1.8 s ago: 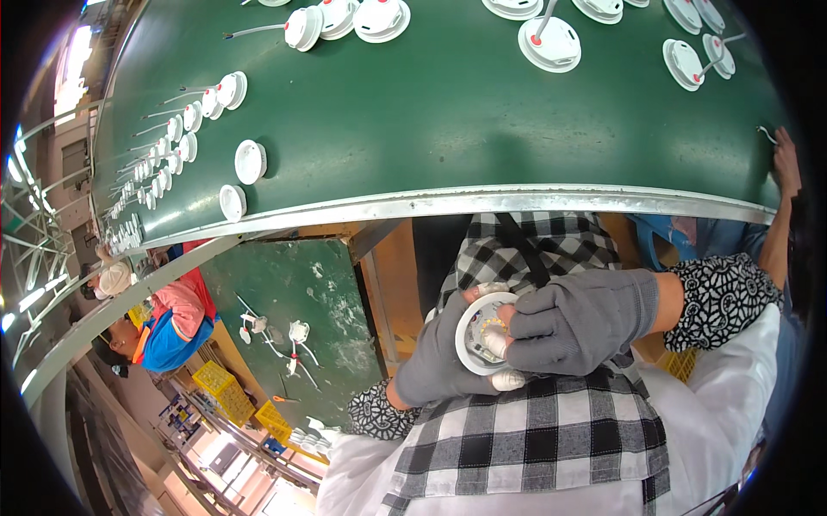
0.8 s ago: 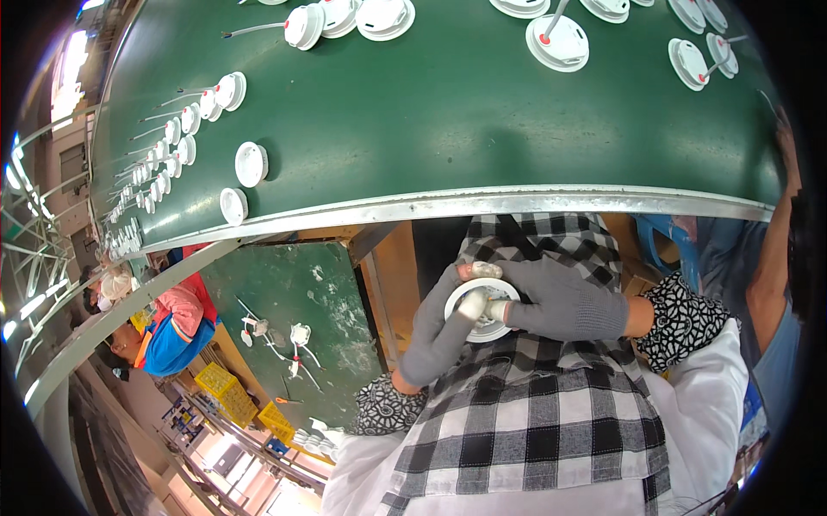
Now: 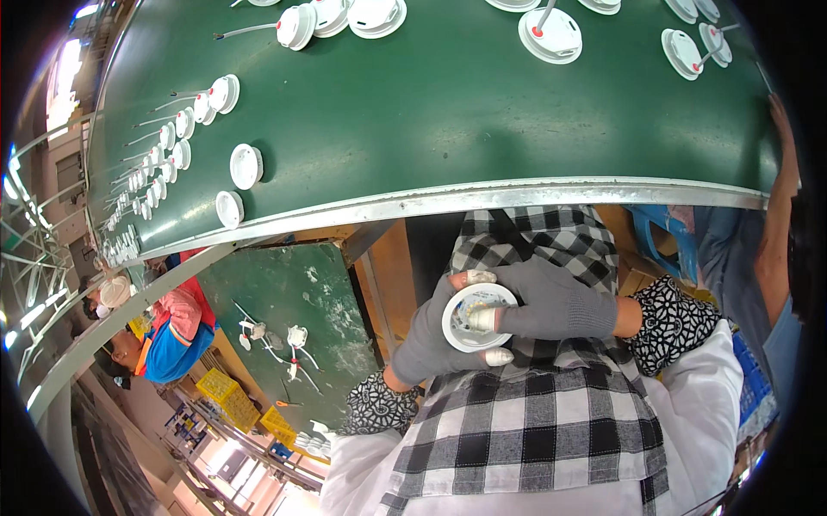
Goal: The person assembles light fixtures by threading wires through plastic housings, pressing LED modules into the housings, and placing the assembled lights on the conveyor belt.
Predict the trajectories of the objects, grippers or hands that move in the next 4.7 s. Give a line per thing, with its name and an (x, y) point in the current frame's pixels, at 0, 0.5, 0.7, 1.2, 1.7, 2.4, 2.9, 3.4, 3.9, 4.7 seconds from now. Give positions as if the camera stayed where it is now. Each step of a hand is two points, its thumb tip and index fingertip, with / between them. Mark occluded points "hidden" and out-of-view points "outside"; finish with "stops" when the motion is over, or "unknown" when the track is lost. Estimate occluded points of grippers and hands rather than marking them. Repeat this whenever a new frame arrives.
white round light housing: (479, 317) (483, 322) (487, 323) (488, 307) (465, 62) stops
white round light housing: (246, 166) (246, 166) (246, 166) (246, 166) (246, 166) (246, 166) (246, 166) (246, 166) (246, 166) (262, 151)
LED module with wire: hidden hidden hidden hidden hidden (233, 374) (379, 293) (544, 225) (590, 198) (590, 151)
left hand: (503, 362)/(480, 275) (512, 356)/(481, 282) (514, 356)/(487, 283) (508, 337)/(480, 263) (261, 293)/(250, 293) (245, 368)/(242, 370) (410, 324)/(404, 322) (494, 274)/(500, 246) (456, 270)/(451, 251) (260, 154)/(258, 129)
right hand: (486, 316)/(467, 290) (480, 321)/(464, 293) (483, 323)/(474, 297) (486, 305)/(480, 284) (538, 61)/(505, 29) (480, 207)/(466, 191) (369, 295)/(365, 289) (527, 236)/(517, 242) (575, 197)/(574, 211) (586, 162)/(562, 134)

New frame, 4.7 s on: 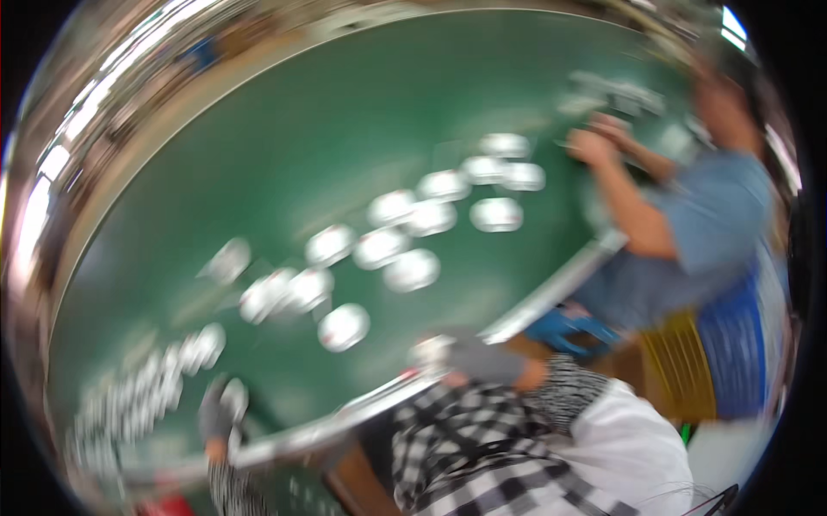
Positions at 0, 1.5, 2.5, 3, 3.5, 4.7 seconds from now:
white round light housing: (234, 400) hidden (365, 454) (380, 454) (380, 456) (400, 451)
LED module with wire: (433, 353) hidden (466, 425) (407, 444) (398, 464) (415, 455)
left hand: (232, 402)/(227, 383) (425, 413)/(396, 373) (400, 452)/(341, 440) (403, 456)/(354, 441) (373, 456)/(356, 439) (388, 479)/(391, 465)
right hand: (430, 363)/(414, 352) (353, 468)/(341, 442) (451, 437)/(454, 433) (402, 462)/(399, 446) (397, 487)/(376, 423) (433, 478)/(402, 410)

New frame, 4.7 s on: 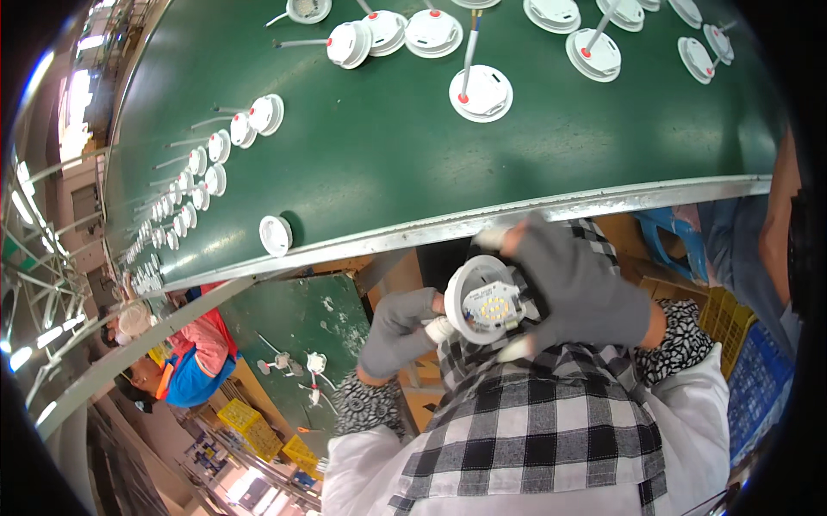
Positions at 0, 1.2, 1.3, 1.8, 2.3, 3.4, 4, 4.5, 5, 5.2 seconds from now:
white round light housing: (481, 298) (533, 366) (527, 351) (482, 345) (483, 351) (477, 326) (486, 327) (468, 315) (479, 322) (478, 321)
LED module with wire: (494, 307) hidden hidden (497, 339) (491, 350) (482, 326) (488, 328) (470, 312) (479, 322) (479, 321)
left hand: (449, 332)/(459, 310) (487, 342)/(476, 386) (490, 340)/(472, 350) (525, 377)/(494, 295) (517, 400)/(486, 307) (482, 329)/(485, 289) (513, 374)/(490, 291) (512, 351)/(453, 277) (517, 352)/(462, 286) (517, 350)/(465, 286)
right hand: (509, 355)/(504, 236) (550, 395)/(532, 348) (540, 371)/(532, 325) (537, 362)/(517, 309) (531, 375)/(520, 366) (498, 338)/(490, 314) (485, 325)/(493, 324) (486, 325)/(480, 299) (483, 317)/(479, 303) (486, 314)/(479, 300)

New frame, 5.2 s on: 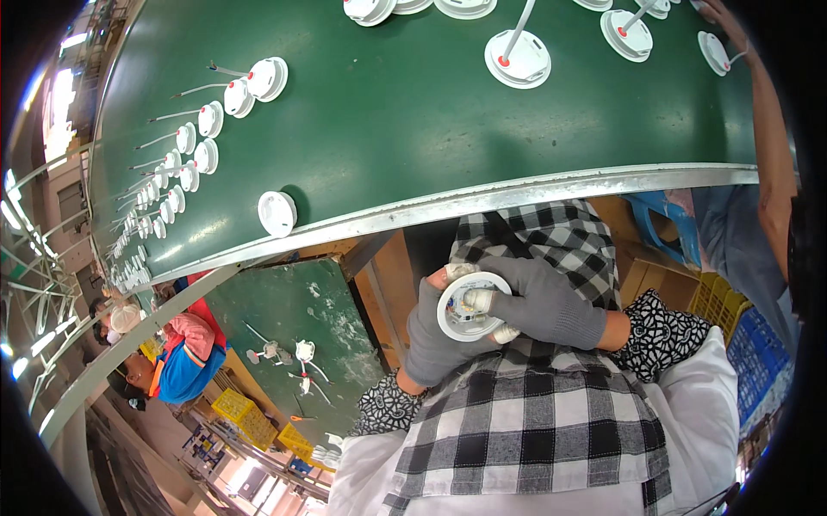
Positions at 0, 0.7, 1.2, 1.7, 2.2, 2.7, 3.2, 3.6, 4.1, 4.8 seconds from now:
white round light housing: (473, 306) (477, 308) (478, 309) (484, 309) (493, 215) (423, 49) stops
LED module with wire: (270, 350) (270, 350) (270, 350) (270, 350) (270, 350) (270, 350) (244, 374) (425, 273) (517, 265) (549, 201)
left hand: (513, 335)/(457, 269) (503, 355)/(467, 267) (514, 348)/(459, 270) (515, 348)/(474, 269) (454, 289)/(375, 232) (269, 347)/(262, 354) (253, 372)/(245, 362) (413, 296)/(416, 260) (475, 290)/(498, 296) (470, 297)/(479, 290)
right hand: (480, 298)/(472, 283) (481, 309)/(478, 288) (473, 307)/(470, 287) (490, 303)/(478, 285) (503, 217)/(482, 192) (490, 107)/(449, 73) (426, 280)/(399, 242) (429, 290)/(428, 276) (487, 256)/(490, 267) (542, 212)/(542, 234)

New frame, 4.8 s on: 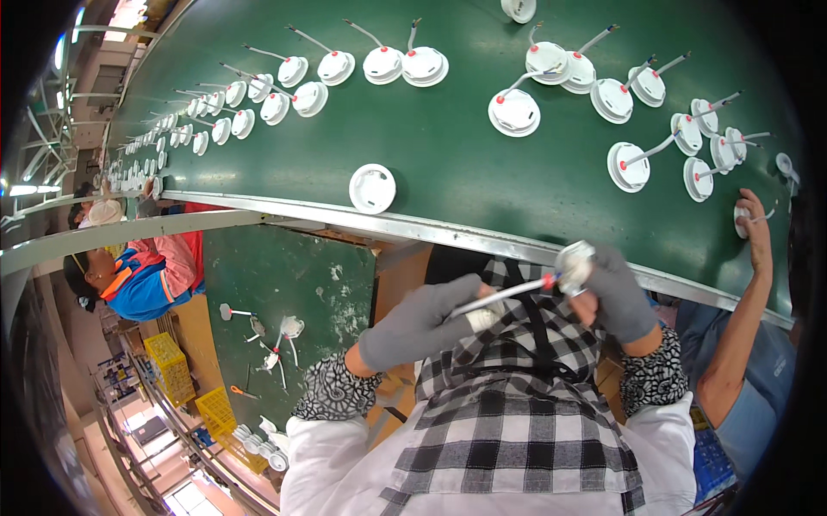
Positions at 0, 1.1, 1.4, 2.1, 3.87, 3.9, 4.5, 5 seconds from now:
white round light housing: (372, 188) (473, 202) (531, 278) (467, 261) (482, 312) (482, 313) (488, 311) (523, 358)
LED module with wire: (574, 268) (522, 227) (573, 229) (652, 297) (480, 328) (478, 330) (504, 322) hidden
left hand: (487, 322)/(492, 320) (446, 207)/(447, 186) (523, 313)/(521, 243) (494, 294)/(443, 237) (439, 317)/(454, 297) (438, 318)/(455, 301) (460, 337)/(468, 327) (469, 359)/(470, 375)
right hand: (567, 274)/(559, 291) (515, 223)/(523, 213) (554, 231)/(550, 227) (640, 301)/(635, 293) (473, 357)/(500, 266) (472, 356)/(499, 266) (517, 365)/(538, 255) (518, 396)/(512, 337)

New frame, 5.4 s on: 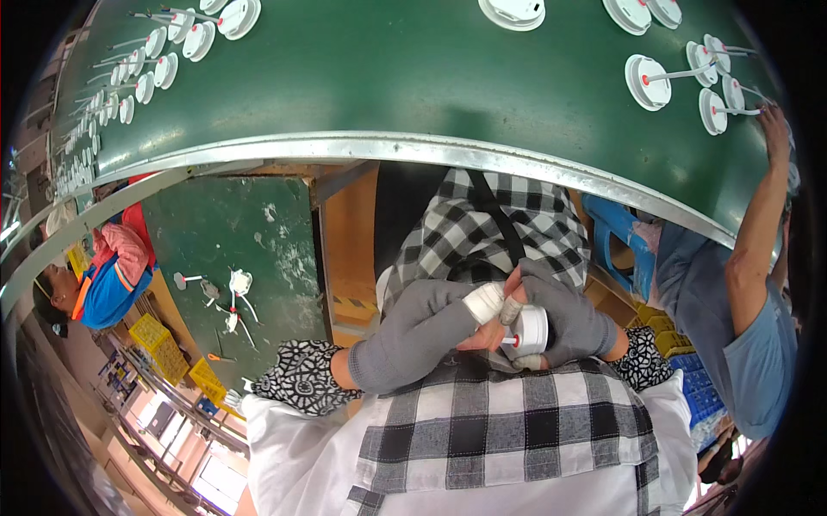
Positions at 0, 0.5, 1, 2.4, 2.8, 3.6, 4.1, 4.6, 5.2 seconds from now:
white round light housing: (527, 330) (508, 270) (497, 301) (475, 282) (478, 283) (478, 284) (495, 279) (566, 121) (502, 25)
LED module with wire: hidden hidden (482, 298) (463, 283) (464, 283) (464, 285) (478, 279) hidden hidden
left hand: (480, 288)/(451, 345) (489, 313)/(489, 238) (498, 355)/(488, 247) (453, 267)/(465, 240) (486, 339)/(457, 238) (496, 328)/(454, 240) (497, 336)/(468, 238) (431, 212)/(371, 174) (273, 291)/(269, 289)
right hand: (518, 367)/(507, 308) (485, 309)/(498, 238) (525, 323)/(505, 317) (483, 297)/(474, 254) (479, 275)/(466, 251) (477, 277)/(461, 253) (479, 280)/(458, 245) (590, 128)/(577, 102) (521, 166)/(498, 125)

